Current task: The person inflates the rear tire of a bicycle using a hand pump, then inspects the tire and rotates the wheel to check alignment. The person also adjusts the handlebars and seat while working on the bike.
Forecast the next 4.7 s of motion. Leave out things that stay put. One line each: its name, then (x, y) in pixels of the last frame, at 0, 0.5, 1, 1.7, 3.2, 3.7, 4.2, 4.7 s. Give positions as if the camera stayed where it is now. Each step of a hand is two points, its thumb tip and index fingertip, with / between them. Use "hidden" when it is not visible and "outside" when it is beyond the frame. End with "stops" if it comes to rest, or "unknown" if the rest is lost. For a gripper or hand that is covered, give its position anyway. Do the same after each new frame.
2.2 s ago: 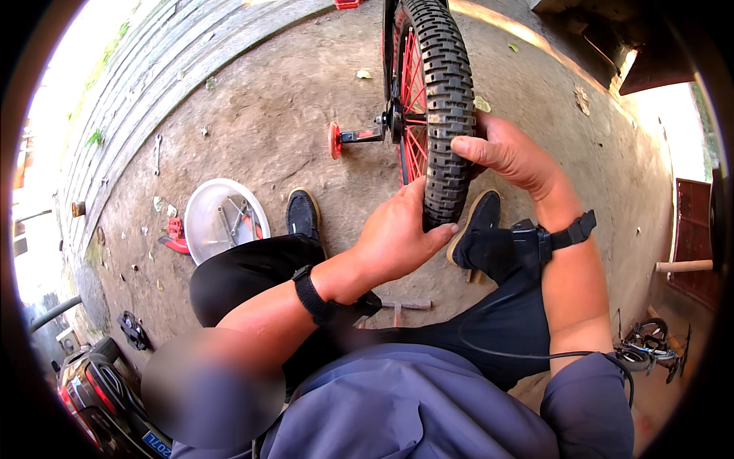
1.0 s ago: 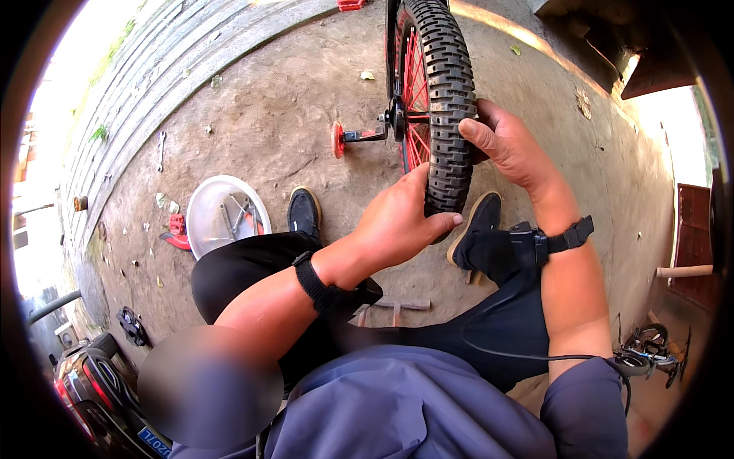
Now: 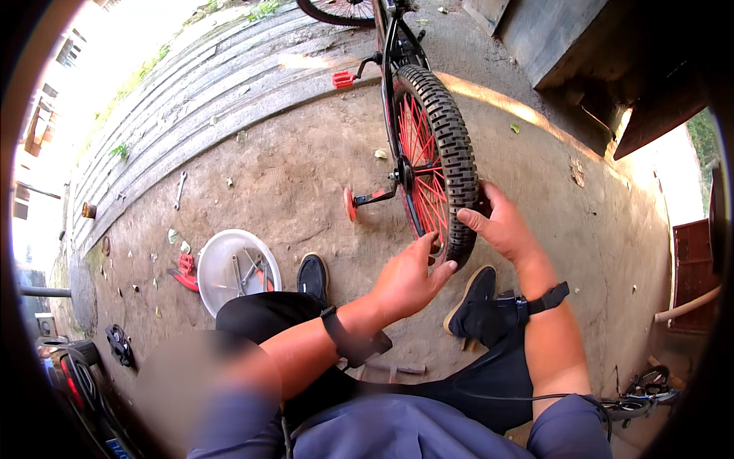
black and red children's bicycle: (407, 86) (372, 79) (348, 76) (363, 76) (483, 118) (504, 174) (534, 228) (542, 241)
left hand: (453, 266)/(434, 234) (450, 267)/(431, 235) (447, 268)/(428, 235) (441, 251)/(420, 220) (394, 308)/(378, 264) (334, 304)/(331, 271) (304, 270)/(284, 233) (296, 260)/(282, 231)
right hand: (458, 212)/(465, 182) (464, 200)/(476, 172) (478, 187)/(489, 163) (476, 223)/(488, 206) (587, 134)/(624, 87) (628, 89)/(612, 23) (617, 238)/(636, 87) (665, 180)/(669, 122)

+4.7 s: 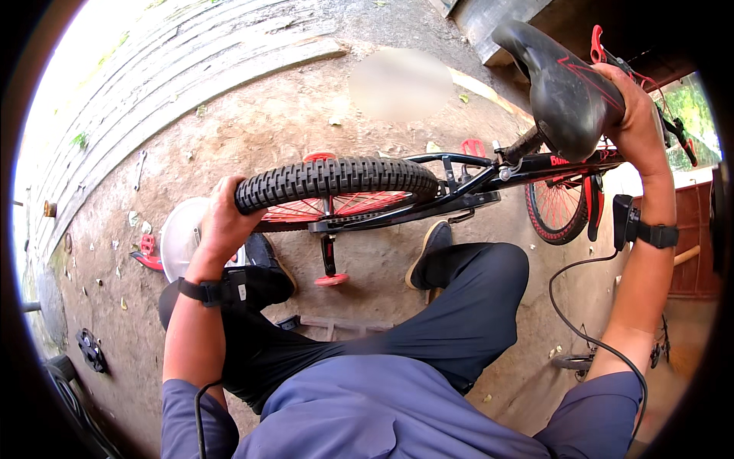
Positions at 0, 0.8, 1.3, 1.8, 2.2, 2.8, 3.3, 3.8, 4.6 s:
black and red children's bicycle: (487, 178) (477, 143) (464, 133) (477, 134) (472, 126) stops
left hand: (261, 211)/(248, 182) (298, 72)/(303, 48) (320, 48)/(325, 26) (217, 96)/(208, 71) (166, 223)/(153, 205) (234, 323)/(235, 314) (220, 311)/(222, 305) (173, 273)/(176, 266) (174, 273)/(180, 266)
right hand: (593, 113)/(590, 65) (604, 49)/(594, 23) unknown

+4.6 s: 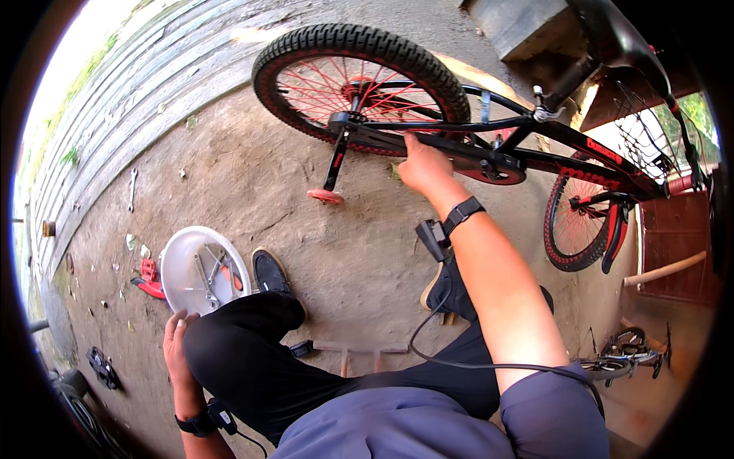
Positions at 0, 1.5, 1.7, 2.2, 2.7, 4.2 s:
black and red children's bicycle: (507, 143) (500, 150) (505, 146) (509, 147) (504, 145) (395, 167)
left hand: (179, 320)/(184, 309) (179, 326)/(190, 317) (186, 313)/(197, 305) (188, 311)/(198, 302) (187, 311)/(198, 303) (212, 332)/(209, 334)
right hand: (409, 161)/(410, 139) (496, 203)/(497, 197) (544, 194)/(545, 189) (464, 195)/(464, 186) (517, 175)/(514, 160) (331, 202)/(322, 197)

